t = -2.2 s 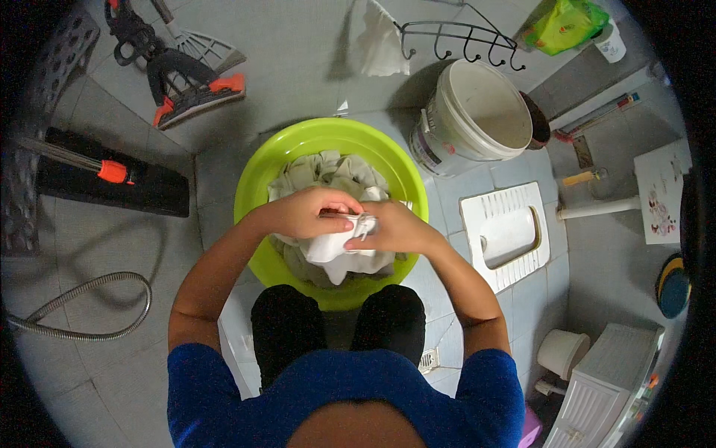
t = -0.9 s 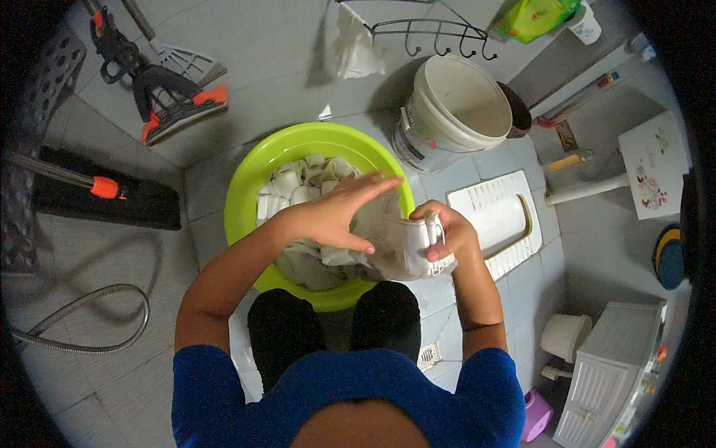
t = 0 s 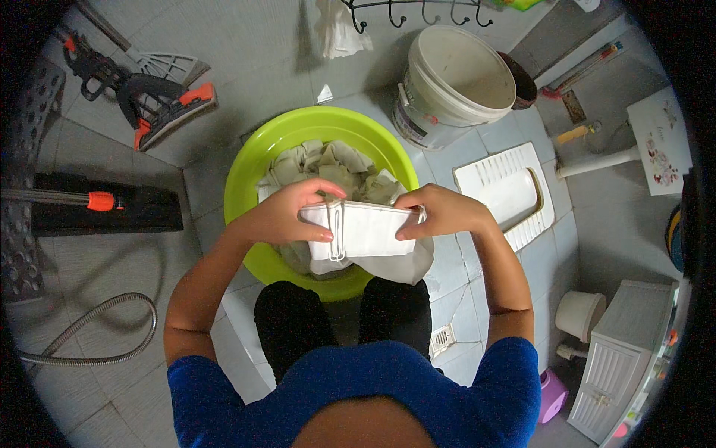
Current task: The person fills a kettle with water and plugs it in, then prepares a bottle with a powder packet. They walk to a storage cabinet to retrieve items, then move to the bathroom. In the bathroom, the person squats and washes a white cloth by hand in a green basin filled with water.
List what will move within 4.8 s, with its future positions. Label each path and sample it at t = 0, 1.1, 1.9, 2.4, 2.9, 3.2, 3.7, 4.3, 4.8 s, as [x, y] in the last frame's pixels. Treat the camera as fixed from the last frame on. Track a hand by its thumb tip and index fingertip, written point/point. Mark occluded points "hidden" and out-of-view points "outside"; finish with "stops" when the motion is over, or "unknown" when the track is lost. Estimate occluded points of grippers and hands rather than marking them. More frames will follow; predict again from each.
white curtain cloth with hooks: [349, 218] [343, 215] [330, 210] [332, 209] [330, 211] [328, 207] [330, 205] [329, 208] [326, 211]
left hand: [328, 241]/[343, 198] [296, 234]/[296, 211] [297, 225]/[300, 207] [300, 227]/[306, 211] [302, 214]/[298, 195] [301, 190]/[312, 185] [310, 181]/[332, 181] [315, 181]/[336, 178] [313, 184]/[333, 184]
right hand: [404, 236]/[400, 221] [418, 209]/[399, 182] [393, 188]/[383, 172] [391, 181]/[383, 164] [380, 188]/[370, 179] [368, 173]/[361, 175] [343, 181]/[347, 179] [302, 199]/[318, 199] [298, 200]/[311, 197]

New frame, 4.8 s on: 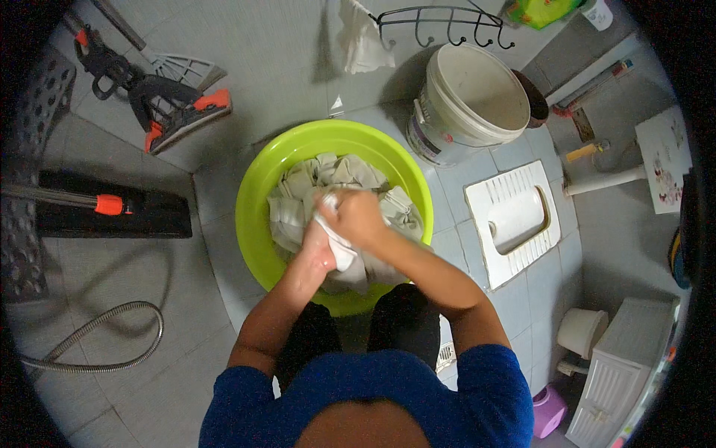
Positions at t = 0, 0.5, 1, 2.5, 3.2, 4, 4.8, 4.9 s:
white curtain cloth with hooks: [341, 227] [347, 213] [351, 225] [384, 223] [366, 231] [366, 225] [341, 220] [339, 220]
left hand: [329, 200]/[349, 200] [323, 207]/[341, 205] [314, 221]/[322, 224] [291, 201]/[281, 209] [321, 247]/[341, 222] [280, 239]/[283, 228] [298, 261]/[302, 243] [297, 246]/[296, 233]
right hand: [314, 215]/[327, 213] [316, 225]/[324, 222] [411, 164]/[390, 169] [496, 184]/[490, 159] [467, 184]/[474, 159] [486, 174]/[482, 161] [344, 248]/[336, 229] [355, 237]/[352, 221]

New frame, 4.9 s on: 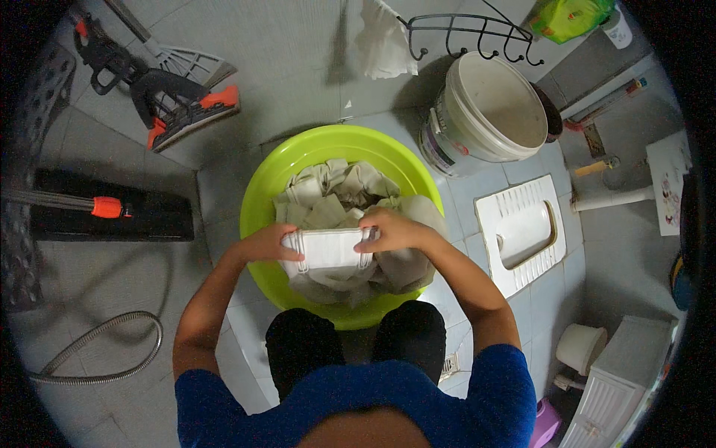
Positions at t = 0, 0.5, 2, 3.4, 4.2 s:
white curtain cloth with hooks: [349, 233] [350, 231] [350, 229] [377, 234] [365, 245]
left hand: [305, 259]/[304, 245] [330, 195]/[317, 195] [316, 209]/[314, 211] [301, 227]/[305, 213] [277, 270]/[275, 255]
right hand: [365, 251]/[363, 234] [351, 190]/[363, 186] [352, 189]/[357, 188] [516, 174]/[489, 151] [518, 176]/[499, 161]

